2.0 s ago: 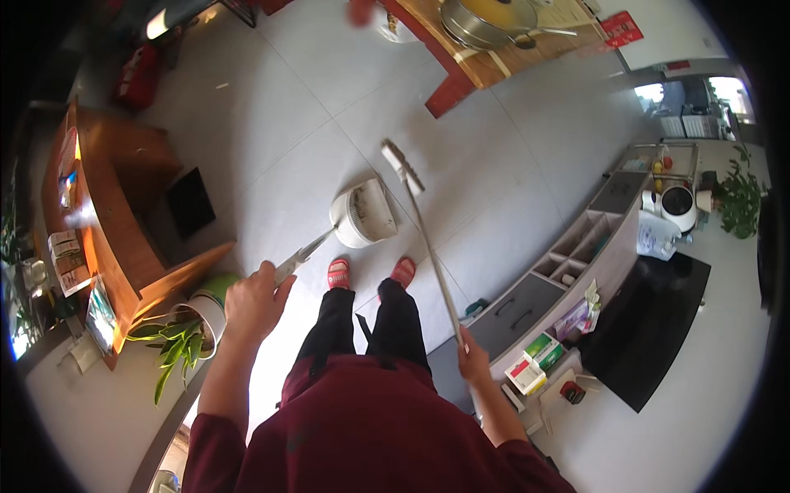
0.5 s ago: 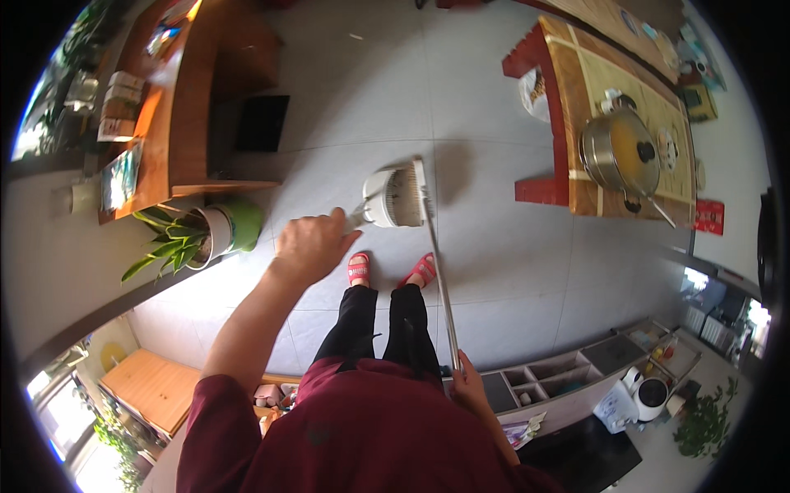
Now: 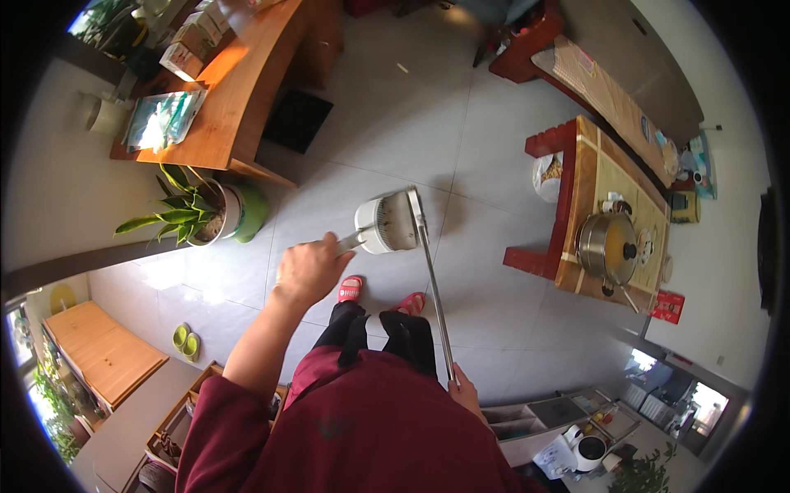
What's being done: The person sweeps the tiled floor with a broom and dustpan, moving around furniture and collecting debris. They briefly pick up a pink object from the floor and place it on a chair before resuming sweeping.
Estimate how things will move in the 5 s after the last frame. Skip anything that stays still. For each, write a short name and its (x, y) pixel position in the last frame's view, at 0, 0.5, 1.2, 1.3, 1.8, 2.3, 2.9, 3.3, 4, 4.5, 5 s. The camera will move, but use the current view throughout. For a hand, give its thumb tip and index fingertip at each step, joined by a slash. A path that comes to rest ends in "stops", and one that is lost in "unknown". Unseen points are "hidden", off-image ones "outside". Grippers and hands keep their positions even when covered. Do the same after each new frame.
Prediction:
broom with metal handle: (430, 265) (423, 128) (419, 128) (427, 148) (429, 171) (480, 76) (473, 35) (479, 39) (466, 28) (470, 37) (471, 45)
white long-handled dustpan: (378, 227) (354, 151) (370, 119) (369, 122) (367, 127) (366, 95) (354, 133) (353, 135) (354, 122) (352, 127) (352, 132)
left hand: (350, 256)/(327, 254) (295, 235)/(280, 246) (307, 195)/(298, 213) (306, 193)/(299, 212) (312, 198)/(301, 216) (315, 173)/(310, 185) (286, 218)/(270, 229) (284, 235)/(263, 243) (292, 206)/(272, 215) (298, 224)/(276, 231) (289, 229)/(270, 240)
right hand: (451, 381)/(455, 362) (489, 193)/(482, 175) (495, 166)/(482, 155) (507, 176)/(493, 163) (499, 207)/(485, 195) (523, 125)/(518, 112) (490, 50)/(488, 45) (503, 64)/(503, 60) (476, 40)/(477, 37) (518, 60)/(509, 50) (526, 66)/(519, 61)

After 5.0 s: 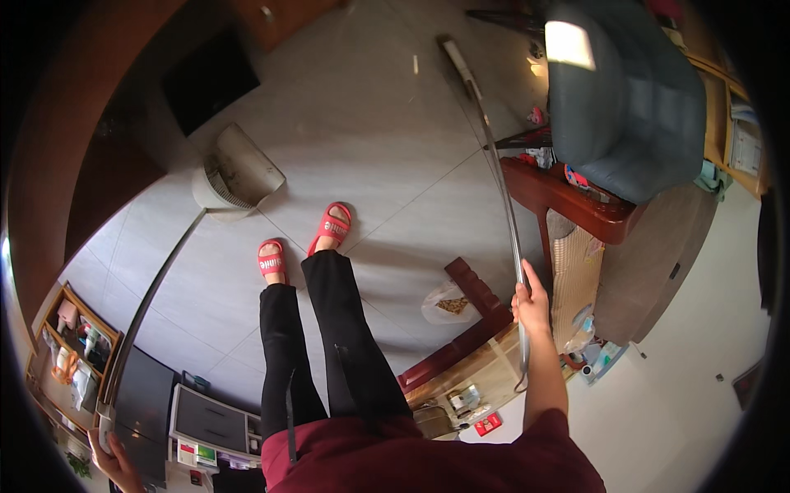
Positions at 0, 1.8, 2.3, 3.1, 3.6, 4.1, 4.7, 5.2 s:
broom with metal handle: (499, 170) (537, 148) (509, 168) (479, 185) (441, 213) (426, 141) (422, 196) (417, 265)
pink flower-shaped toy with cord: hidden (450, 106) (450, 106) (450, 106) (367, 178) (355, 177) stops
small dark toy: hidden hidden (475, 58) (449, 78) (356, 145) (352, 152) stops
right hand: (519, 285)/(523, 262) (521, 190)/(529, 181) (499, 257)/(508, 242) (481, 283)/(491, 260) (451, 364)/(461, 341) (431, 254)/(442, 227) (444, 336)/(453, 312) (424, 398)/(437, 383)

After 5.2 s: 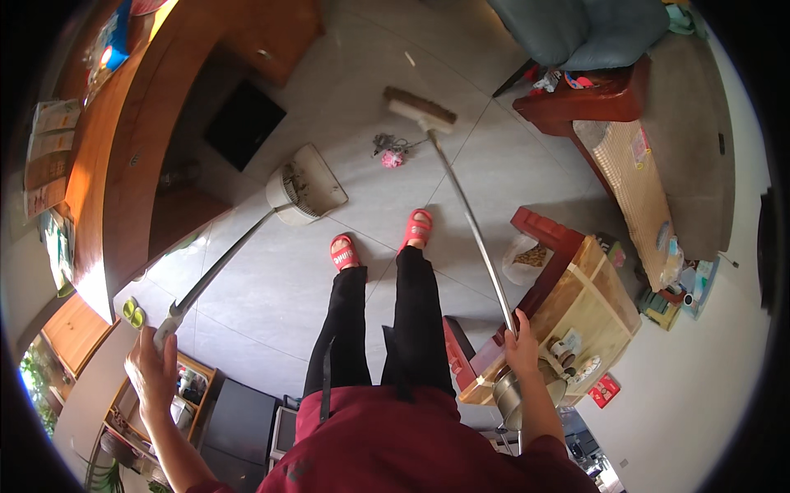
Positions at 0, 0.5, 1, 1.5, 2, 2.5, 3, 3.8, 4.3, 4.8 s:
broom with metal handle: (465, 203) (515, 222) (531, 223) (536, 229) (533, 210) (531, 202) stops
pink flower-shaped toy with cord: (391, 158) (391, 158) (391, 158) (395, 157) (399, 167) (410, 181) (410, 194) (411, 207) stops
small dark toy: (383, 142) (383, 142) (383, 142) (383, 142) (383, 142) (380, 140) (404, 161) (397, 166) (385, 167) (370, 170)
left hand: (168, 336)/(157, 334) (318, 281)/(315, 249) (425, 217)/(423, 203) (395, 169)/(390, 159) (395, 170)/(398, 167) (402, 193)/(402, 183) (407, 206)/(406, 196) (412, 217)/(411, 209) (411, 221)/(410, 212) (410, 220)/(408, 215)
right hand: (509, 330)/(518, 310) (568, 333)/(560, 336) (608, 307)/(610, 301) (600, 310)/(607, 289) (544, 212)/(545, 198) (390, 151)/(383, 145) (403, 167)/(405, 159) (398, 171)/(399, 161) (384, 172)/(387, 167) (375, 168)/(375, 166)

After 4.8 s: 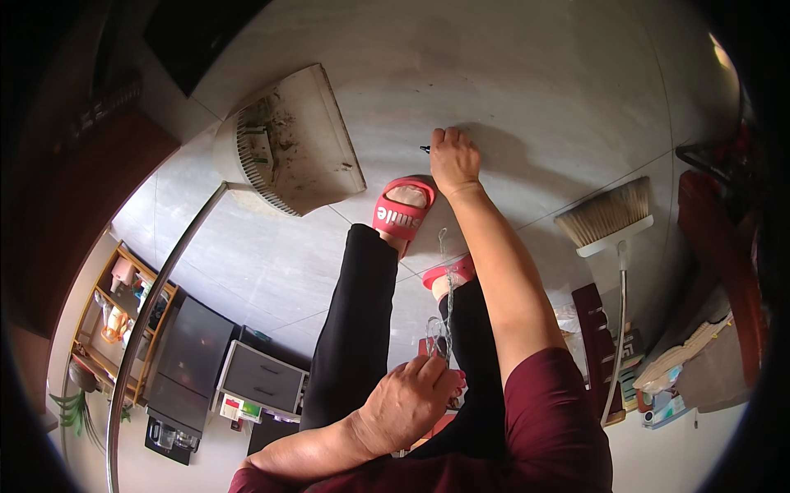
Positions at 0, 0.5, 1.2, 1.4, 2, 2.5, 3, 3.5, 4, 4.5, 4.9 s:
pink flower-shaped toy with cord: (454, 385) (457, 390) outside hidden hidden hidden hidden hidden hidden hidden hidden
small dark toy: (430, 149) (501, 208) (575, 472) outside outside hidden hidden hidden hidden hidden hidden
left hand: (447, 391)/(449, 381) (442, 370)/(445, 362) outside unknown
right hand: (441, 146)/(442, 143) (492, 211)/(504, 207) (572, 475)/(574, 471) outside outside unknown

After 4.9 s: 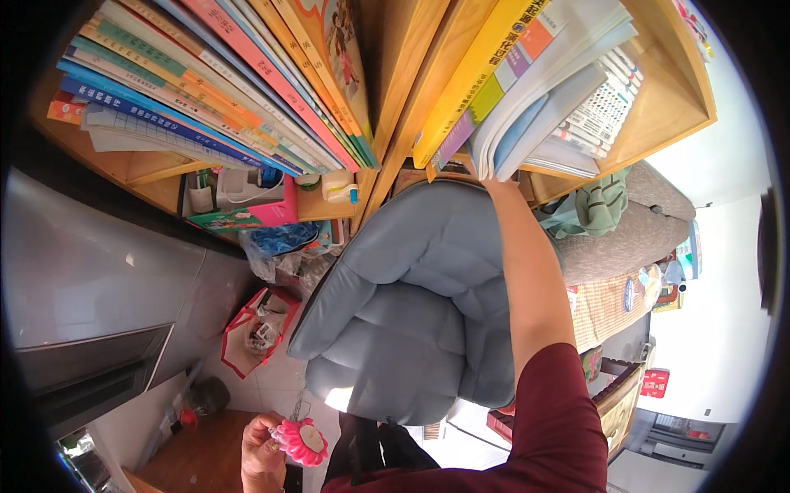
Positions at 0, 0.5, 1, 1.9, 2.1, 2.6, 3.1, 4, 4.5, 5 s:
pink flower-shaped toy with cord: (302, 441) (319, 436) (435, 326) (461, 320) (473, 307) (503, 232) hidden hidden hidden hidden
left hand: (278, 444)/(279, 431) (292, 437)/(293, 425) (406, 338)/(404, 327) (440, 331)/(437, 322) (456, 329)/(456, 315) (408, 345)/(402, 324) (355, 387)/(352, 378) (345, 478)/(343, 482) outside outside
right hand: (469, 152)/(480, 136) (458, 139)/(464, 132) (450, 334)/(416, 342) (480, 338)/(452, 312) (490, 310)/(464, 293) (509, 242)/(503, 214) (471, 164)/(486, 151) (505, 450)/(507, 441) (551, 483)/(559, 463) outside/(535, 488)

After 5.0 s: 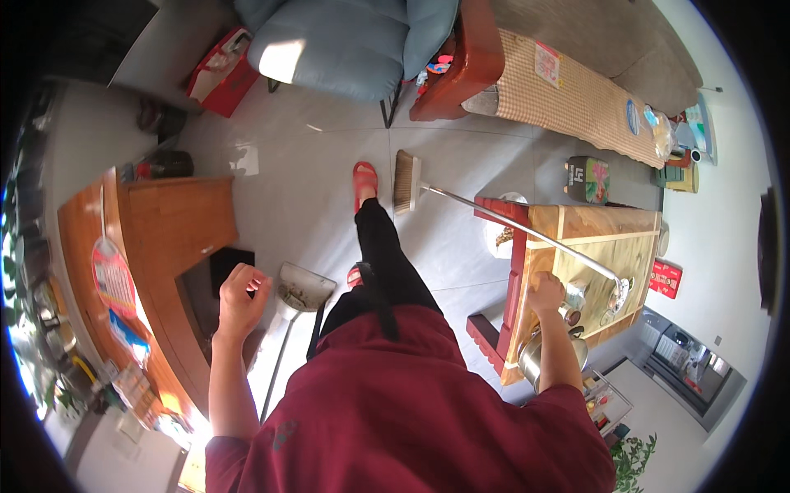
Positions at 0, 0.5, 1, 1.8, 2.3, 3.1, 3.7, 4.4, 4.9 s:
broom with metal handle: (488, 211) (488, 211) (483, 211) (453, 225) (419, 188) (388, 166) (379, 152) (291, 134) (267, 126)
left hand: (266, 281)/(261, 283) (313, 371)/(308, 373) (392, 360)/(389, 360) (380, 366)/(377, 368) (351, 389)/(350, 394) (282, 316)/(281, 321) (318, 375)/(323, 377) (371, 361)/(378, 364) (414, 358)/(421, 361)
right hand: (532, 289)/(538, 276) (557, 278)/(563, 257) (576, 266)/(579, 249) (522, 314)/(522, 308) (505, 259)/(508, 251) (504, 231)/(503, 215) (481, 199)/(483, 191) (349, 123)/(348, 115) (297, 94)/(275, 97)

